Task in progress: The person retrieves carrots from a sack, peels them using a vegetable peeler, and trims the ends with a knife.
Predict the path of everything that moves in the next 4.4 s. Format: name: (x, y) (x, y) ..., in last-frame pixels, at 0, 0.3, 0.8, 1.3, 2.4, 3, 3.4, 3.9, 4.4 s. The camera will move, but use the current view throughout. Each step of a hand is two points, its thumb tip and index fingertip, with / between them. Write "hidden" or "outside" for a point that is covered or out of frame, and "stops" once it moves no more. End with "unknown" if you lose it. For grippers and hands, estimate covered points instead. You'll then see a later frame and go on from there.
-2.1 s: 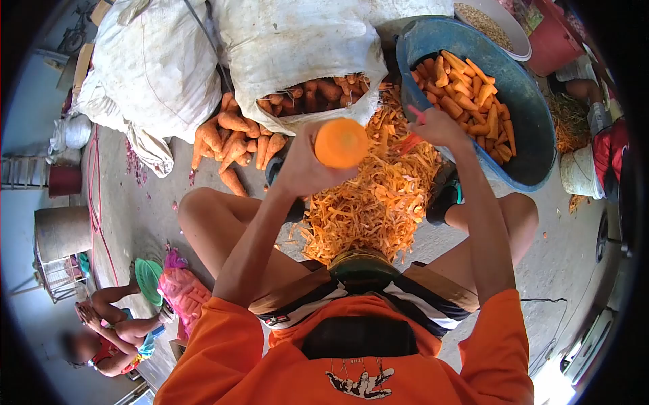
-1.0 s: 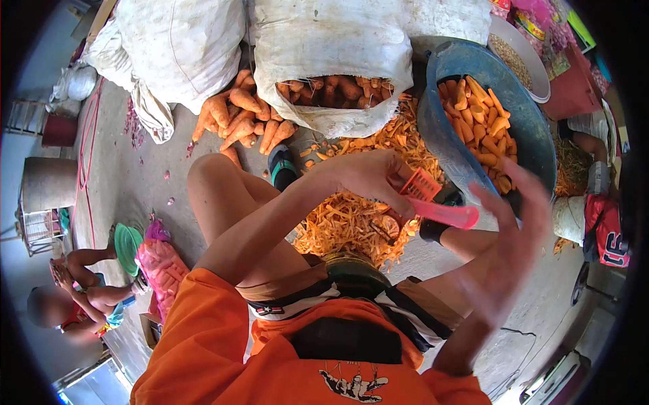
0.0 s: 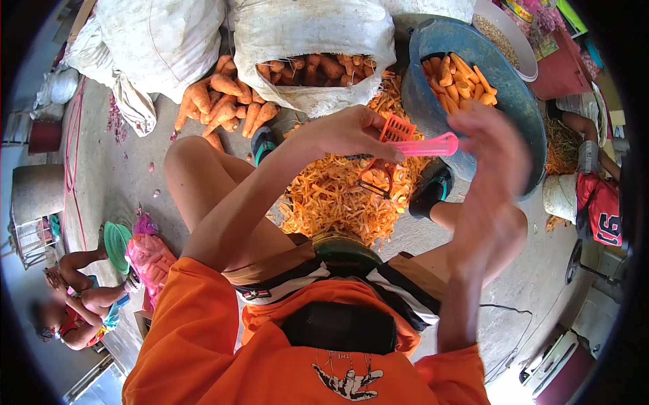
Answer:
large tapered carrot with a dark blemish: hidden hidden hidden hidden (376, 90) (384, 97) (353, 98) (366, 134) (365, 124)
pink-handled knife: (406, 149) (386, 145) (474, 79) (518, 82) (423, 96) (414, 98) (467, 85) (425, 116) (437, 109)
orange-red vegetable peeler: (390, 145) (385, 159) (450, 82) (493, 105) (413, 133) (411, 134) (428, 102) (387, 120) (401, 109)
left hand: (400, 158)/(400, 147) (394, 143)/(393, 144) (355, 93)/(358, 100) (355, 69)/(344, 73) (391, 96)/(388, 94) (396, 104)/(392, 96) (354, 67)/(373, 80) (371, 92)/(387, 91) (375, 88)/(392, 94)
right hand: (416, 199)/(441, 145) (386, 136)/(386, 105) (478, 58)/(451, 77) (503, 78)/(492, 84) (417, 100)/(425, 108) (410, 103)/(424, 115) (420, 86)/(432, 81) (380, 116)/(388, 93) (389, 97)/(402, 92)

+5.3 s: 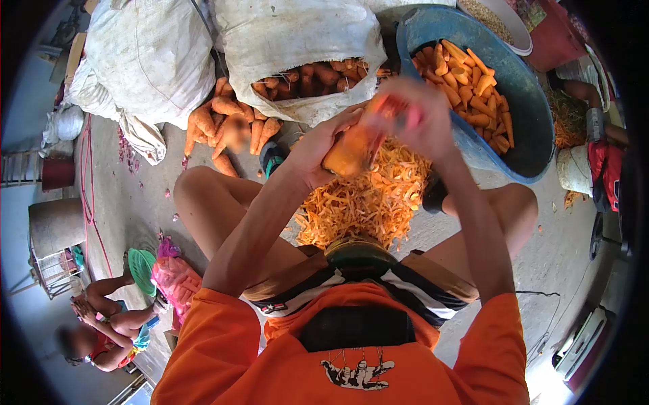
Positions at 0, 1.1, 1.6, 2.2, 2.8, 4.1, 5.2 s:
pink-handled knife: (413, 118) (426, 114) (406, 152) (445, 78) (440, 97) (413, 112) (415, 96)
orange-red vegetable peeler: (379, 116) (395, 115) (375, 141) (414, 83) (405, 96) (378, 119) (386, 104)
left hand: (357, 111)/(377, 108) (359, 108)/(373, 99) (360, 106)/(378, 101) (360, 119)/(374, 106) (357, 109)/(368, 97) (352, 114)/(367, 103) (325, 89)/(366, 106)
right hand: (369, 111)/(381, 95) (379, 111)/(394, 89) (373, 119)/(387, 98) (404, 85)/(417, 74) (391, 93)/(401, 78) (370, 121)/(378, 95) (375, 100)/(388, 83)

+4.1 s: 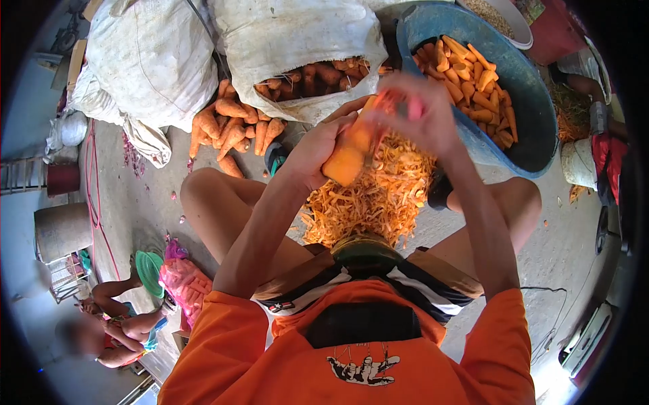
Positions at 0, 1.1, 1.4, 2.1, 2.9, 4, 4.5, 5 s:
large tapered carrot with a dark blemish: (352, 146) (352, 146) (347, 130) (357, 143) (354, 149) (354, 142) (346, 139) (345, 137)
pink-handled knife: (414, 109) (415, 93) (425, 103) (445, 62) (411, 116) (443, 79) (411, 129) (414, 124)
orange-red vegetable peeler: (379, 117) (387, 102) (393, 108) (418, 76) (379, 122) (410, 83) (370, 139) (373, 133)
left hand: (354, 113)/(368, 101) (326, 89)/(367, 105) (352, 96)/(366, 94) (361, 113)/(373, 102) (359, 106)/(372, 94) (355, 108)/(370, 98) (350, 96)/(370, 92) (351, 104)/(368, 96)
right hand: (371, 119)/(379, 94) (376, 98)/(388, 81) (377, 105)/(385, 89) (403, 76)/(416, 66) (367, 125)/(376, 95) (397, 75)/(402, 65) (359, 135)/(368, 111) (362, 129)/(374, 107)

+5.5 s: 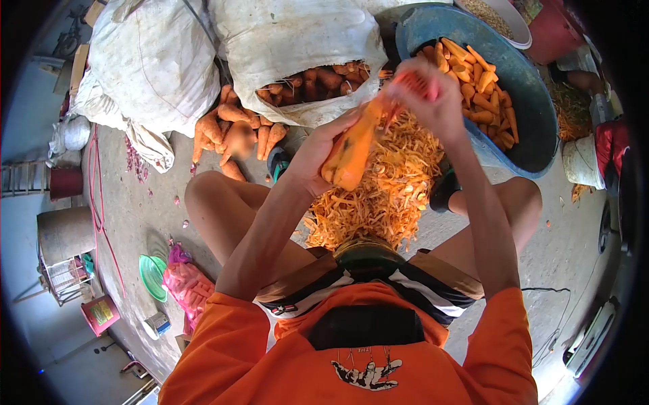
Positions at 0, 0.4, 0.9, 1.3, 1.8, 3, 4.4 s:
large tapered carrot with a dark blemish: (353, 148) (359, 134) (350, 112) (356, 112) (368, 122) (352, 123) (339, 121)
pink-handled knife: (433, 88) (441, 64) (420, 85) (387, 119) (404, 102) (402, 107) (361, 129)
orange-red vegetable peeler: (402, 93) (414, 82) (399, 103) (385, 144) (389, 136) (395, 137) (365, 160)
left hand: (352, 111)/(373, 116) (373, 162)/(362, 133) (373, 124)/(373, 123) (377, 137)/(369, 108) (387, 159)/(367, 81) (382, 149)/(353, 94) (358, 148)/(338, 93)
right hand: (386, 93)/(395, 81) (411, 73)/(423, 67) (401, 91)/(415, 84) (386, 126)/(393, 114) (391, 109)/(396, 97) (396, 115)/(402, 109) (369, 138)/(373, 131)

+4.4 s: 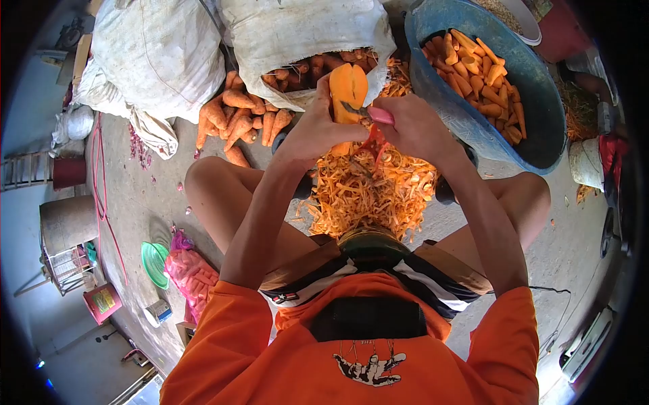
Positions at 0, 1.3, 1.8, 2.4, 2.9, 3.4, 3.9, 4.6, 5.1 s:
large tapered carrot with a dark blemish: (347, 104) (354, 117) (344, 102) (351, 108) (340, 94) (357, 112) (342, 90) (329, 81) (341, 91)
pink-handled knife: (369, 113) (426, 75) (369, 113) (373, 108) (382, 106) (376, 127) (385, 105) (402, 92) (379, 99)
orange-red vegetable peeler: (373, 145) (413, 100) (372, 153) (375, 141) (386, 166) (391, 180) (381, 146) (393, 132) (374, 136)
left hand: (366, 132)/(347, 76) (377, 152)/(365, 88) (384, 131)/(349, 71) (368, 133)/(349, 72) (355, 126)/(337, 55) (360, 149)/(366, 76) (358, 122)/(344, 67) (363, 89)/(339, 63) (365, 102)/(356, 88)
right hand: (378, 123)/(382, 116) (423, 84)/(434, 91) (384, 126)/(381, 114) (389, 121)/(384, 108) (366, 133)/(376, 144) (363, 157)/(366, 154) (379, 114)/(396, 119) (393, 101)/(404, 103) (385, 111)/(386, 96)

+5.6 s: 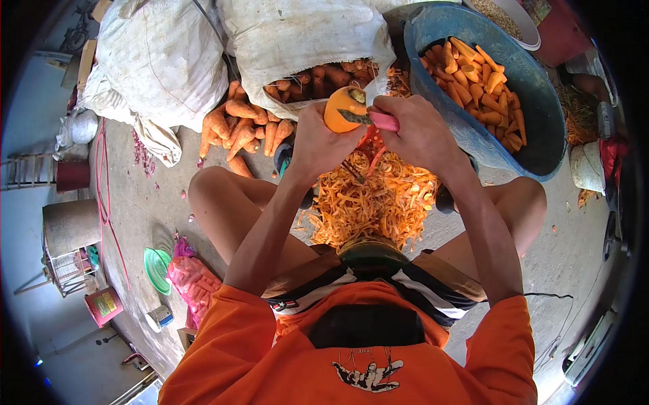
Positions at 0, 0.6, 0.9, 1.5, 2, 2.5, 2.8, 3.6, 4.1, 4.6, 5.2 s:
large tapered carrot with a dark blemish: (345, 109) (336, 132) (368, 168) (411, 90) (433, 46) stops
thick dirt-streaked carrot: hidden hidden hidden hidden hidden (338, 101) (280, 86) (374, 96) (359, 111) (346, 129) (362, 147)
pink-handled knife: (371, 119) (446, 35) (534, 47) (539, 98) (533, 79) (526, 60) (515, 51) (417, 92) (417, 85) (442, 80) (435, 89)
orange-red vegetable peeler: (367, 152) (417, 58) (490, 42) (526, 70) (509, 74) (490, 71) (484, 69) (407, 125) (402, 115) (407, 109) (399, 104)
left hand: (363, 124)/(356, 118) (364, 142)/(356, 134) (381, 180)/(369, 184) (367, 79)/(365, 84) (361, 66)/(353, 61) (326, 96)/(313, 103) (260, 65)/(251, 68) (387, 122)/(369, 92) (366, 126)/(351, 92) (334, 91)/(362, 104) (362, 105)/(386, 113)
right hand: (386, 129)/(380, 109) (430, 40)/(435, 46) (508, 29)/(508, 43) (537, 62)/(534, 47) (523, 57)/(527, 63) (509, 46)/(512, 58) (501, 42)/(504, 55) (411, 102)/(420, 97) (408, 92)/(416, 93) (390, 96)/(400, 92) (386, 94)/(399, 96)

